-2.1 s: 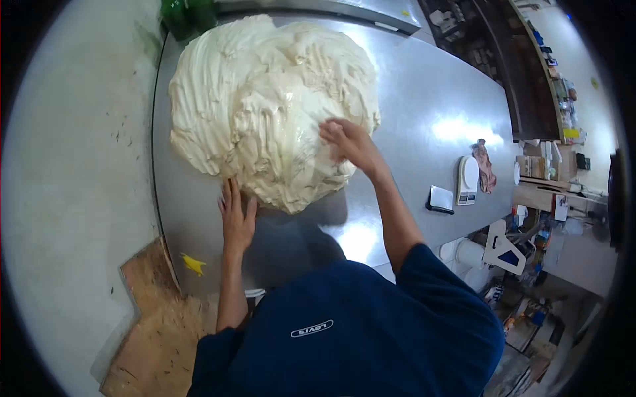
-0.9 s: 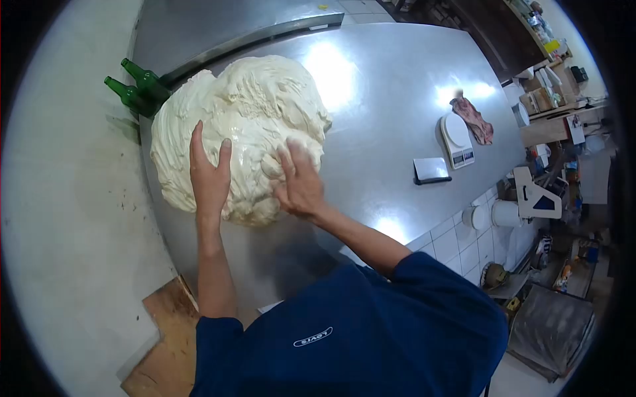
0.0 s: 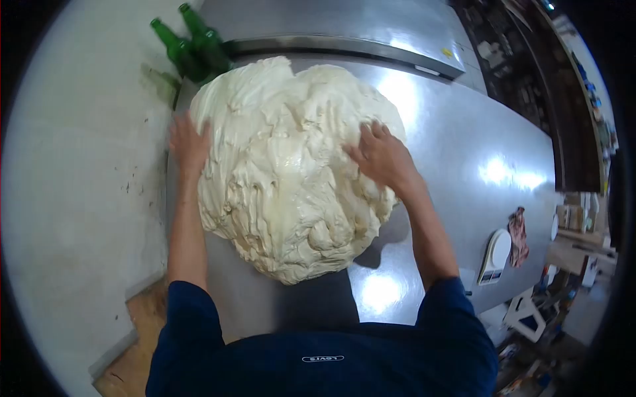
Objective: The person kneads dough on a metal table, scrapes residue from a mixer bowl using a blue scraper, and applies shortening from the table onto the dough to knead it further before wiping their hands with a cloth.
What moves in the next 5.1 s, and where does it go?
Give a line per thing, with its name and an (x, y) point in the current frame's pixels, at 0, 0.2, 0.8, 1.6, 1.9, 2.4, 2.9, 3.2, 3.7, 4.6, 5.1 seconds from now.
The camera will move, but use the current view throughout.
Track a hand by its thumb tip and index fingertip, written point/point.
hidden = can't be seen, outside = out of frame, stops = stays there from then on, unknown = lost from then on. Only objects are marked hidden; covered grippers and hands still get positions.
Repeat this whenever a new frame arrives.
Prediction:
large mound of pale dough: (296, 169) (285, 168) (283, 175) (297, 181) (300, 182) (306, 166) (295, 171) stops
pinkish-brown cloth: (518, 236) (518, 236) (518, 236) (518, 236) (518, 236) (518, 236) (533, 222) (414, 308) outside (344, 339) (381, 327)
left hand: (215, 116)/(199, 102) (200, 144)/(187, 131) (228, 244)/(222, 223) (266, 286)/(258, 243) (302, 272)/(291, 256) (312, 261)/(293, 247) (351, 338)/(353, 331) (354, 394)/(342, 364) outside (337, 365)/(333, 360) (391, 343)/(389, 340)
right hand: (352, 144)/(365, 119) (312, 129)/(329, 92) (250, 206)/(258, 172) (297, 274)/(323, 252) (307, 292)/(316, 273) (487, 277)/(483, 270) (541, 224)/(540, 219) (438, 345)/(432, 342) outside (357, 362)/(358, 356) (399, 339)/(402, 336)

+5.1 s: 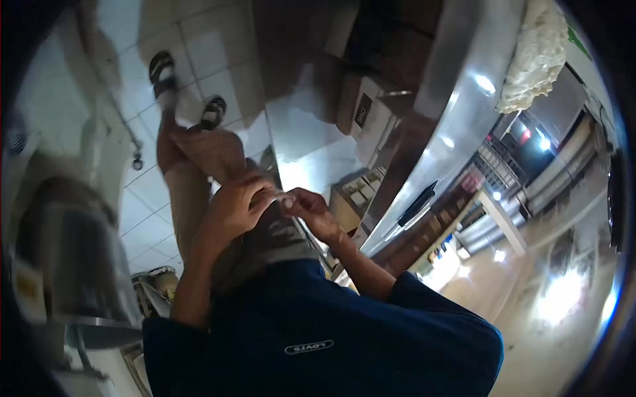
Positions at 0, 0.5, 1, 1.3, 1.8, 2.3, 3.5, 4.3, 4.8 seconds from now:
large mound of pale dough: (534, 55) (534, 55) (534, 55) (534, 55) (534, 55) (534, 55) (534, 55) (533, 39) (521, 30)
pinkish-brown cloth: (217, 156) (233, 167) (267, 193) (280, 201) (297, 213) (311, 222) hidden hidden hidden
left hand: (268, 200)/(269, 191) (251, 208)/(253, 201) (320, 239)/(314, 232) (342, 230)/(344, 214) (332, 206)/(335, 190) (327, 221)/(327, 204) (513, 200)/(492, 154) unknown
right hand: (286, 205)/(280, 203) (279, 230)/(272, 229) (324, 254)/(321, 248) (324, 240)/(328, 233) (313, 211)/(312, 207) (272, 243)/(267, 240) (456, 230)/(453, 219) (568, 133)/(569, 139) (543, 197)/(537, 193)

